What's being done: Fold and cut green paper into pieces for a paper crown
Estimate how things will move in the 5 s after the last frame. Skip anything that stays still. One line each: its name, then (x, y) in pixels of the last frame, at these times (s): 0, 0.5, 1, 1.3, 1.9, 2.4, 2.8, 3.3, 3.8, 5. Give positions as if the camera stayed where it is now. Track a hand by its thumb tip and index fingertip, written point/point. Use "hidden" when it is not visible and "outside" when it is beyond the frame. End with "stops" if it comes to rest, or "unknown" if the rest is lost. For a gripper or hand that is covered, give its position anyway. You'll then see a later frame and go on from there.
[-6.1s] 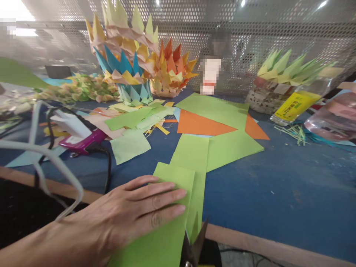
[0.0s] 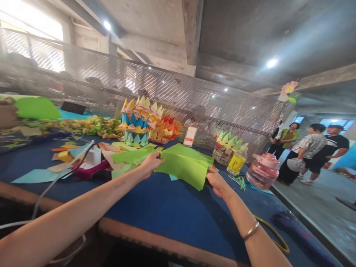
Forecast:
left hand: (168, 160)/(162, 160) (165, 158)/(163, 155) (167, 160)/(168, 154) (170, 154)/(169, 157) (171, 153)/(170, 157) (172, 163)/(171, 158) (171, 168)/(171, 164) (173, 170)/(173, 162) (174, 170)/(175, 163) (166, 169)/(169, 166)
right hand: (197, 171)/(193, 167) (200, 164)/(195, 162) (200, 175)/(197, 160) (197, 175)/(196, 163) (197, 175)/(196, 163) (197, 173)/(196, 166) (196, 173)/(195, 166) (201, 174)/(198, 163) (194, 172)/(198, 160) (193, 174)/(192, 170)

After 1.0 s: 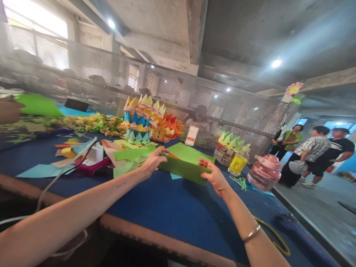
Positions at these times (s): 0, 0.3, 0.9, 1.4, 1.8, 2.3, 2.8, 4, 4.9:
stack of bright green paper strips: (184, 169) (184, 167) (184, 168) (186, 165) (186, 166) (186, 168) (186, 169) (181, 170) (191, 154)
small pale green paper square: (122, 171) (122, 171) (122, 171) (122, 171) (122, 171) (122, 171) (122, 171) (122, 171) (152, 171)
left hand: (168, 158)/(170, 153) (171, 153)/(171, 156) (172, 152)/(171, 156) (173, 162)/(172, 157) (172, 167)/(172, 163) (174, 169)/(174, 161) (176, 170)/(176, 162) (167, 168)/(170, 165) (151, 163)/(147, 161)
right hand: (201, 175)/(199, 160) (198, 175)/(197, 163) (198, 175)/(197, 163) (198, 172)/(197, 166) (197, 173)/(196, 166) (202, 174)/(199, 163) (196, 172)/(199, 160) (195, 174)/(193, 170) (202, 164)/(203, 161)

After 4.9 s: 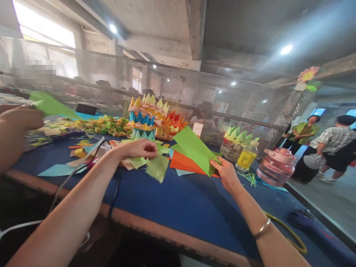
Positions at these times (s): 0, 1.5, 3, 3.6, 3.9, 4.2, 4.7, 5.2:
stack of bright green paper strips: (196, 150) (180, 141) (181, 146) (182, 146) (183, 147) (180, 147) (183, 156) (185, 164)
small pale green paper square: (157, 168) (186, 161) (183, 162) (183, 162) (184, 162) (189, 165) (200, 165) (201, 160)
left hand: (157, 159)/(153, 158) (182, 155)/(179, 158) (180, 154)/(181, 156) (180, 155)/(182, 156) (182, 156)/(182, 157) (175, 144)/(175, 147) (174, 159)/(175, 154) (180, 162)/(175, 166)
right hand: (208, 160)/(209, 157) (197, 161)/(196, 160) (192, 164)/(191, 164) (191, 166)/(191, 167) (193, 165)/(192, 167) (200, 165)/(197, 166) (213, 161)/(205, 160) (213, 159)/(209, 157)

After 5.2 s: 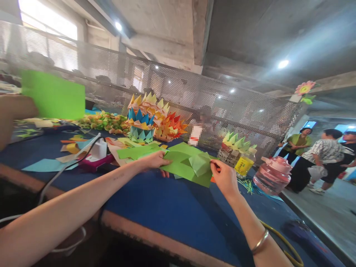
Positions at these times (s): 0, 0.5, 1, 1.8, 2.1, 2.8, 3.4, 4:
stack of bright green paper strips: (184, 167) (193, 163) (195, 166) (194, 168) (194, 171) (193, 173) stops
small pale green paper square: (200, 164) (187, 162) (186, 165) (183, 168) (183, 170) (182, 171) stops
left hand: (179, 165)/(172, 168) (184, 165)/(182, 166) (183, 168)/(185, 169) (183, 167)/(184, 171) (184, 168)/(183, 172) (182, 172)/(183, 170) stops
right hand: (212, 163)/(207, 162) (195, 167)/(195, 175) (193, 171)/(194, 178) (198, 166)/(212, 151) (199, 167)/(196, 165) (195, 171)/(194, 164) (193, 173)/(194, 166) (191, 173)/(194, 166)

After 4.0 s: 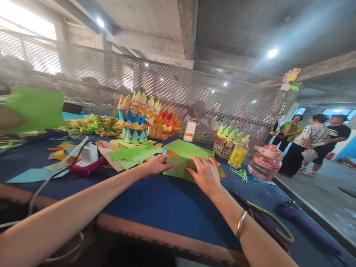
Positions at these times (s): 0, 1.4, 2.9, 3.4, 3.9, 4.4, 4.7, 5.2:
stack of bright green paper strips: (187, 168) (189, 171) (189, 170) (190, 165) (188, 164) (187, 165) (184, 148) (184, 150)
small pale green paper square: (175, 166) (173, 167) (173, 167) (172, 163) (172, 162) (171, 163) (166, 151) (167, 153)
left hand: (178, 167)/(179, 167) (179, 167)/(174, 169) (177, 166)/(174, 168) (176, 162)/(174, 164) (177, 162)/(173, 163) (177, 162)/(173, 163) (170, 152)/(167, 153) (169, 153)/(167, 153)
right hand: (187, 168)/(189, 160) (200, 165)/(199, 165) (201, 163)/(200, 161) (204, 156)/(205, 153) (205, 161)/(206, 155) (205, 160)/(206, 156) (219, 157)/(218, 156) (264, 214)/(262, 213)

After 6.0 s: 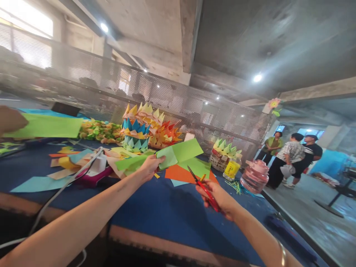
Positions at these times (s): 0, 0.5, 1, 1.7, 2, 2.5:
red and yellow handled scissors: (205, 190) (187, 174) (188, 176) stops
right hand: (195, 187)/(197, 186) (181, 166)/(183, 175) (183, 168)/(183, 176) (184, 169)/(182, 175) (183, 169)/(183, 176) (182, 170)/(183, 177)

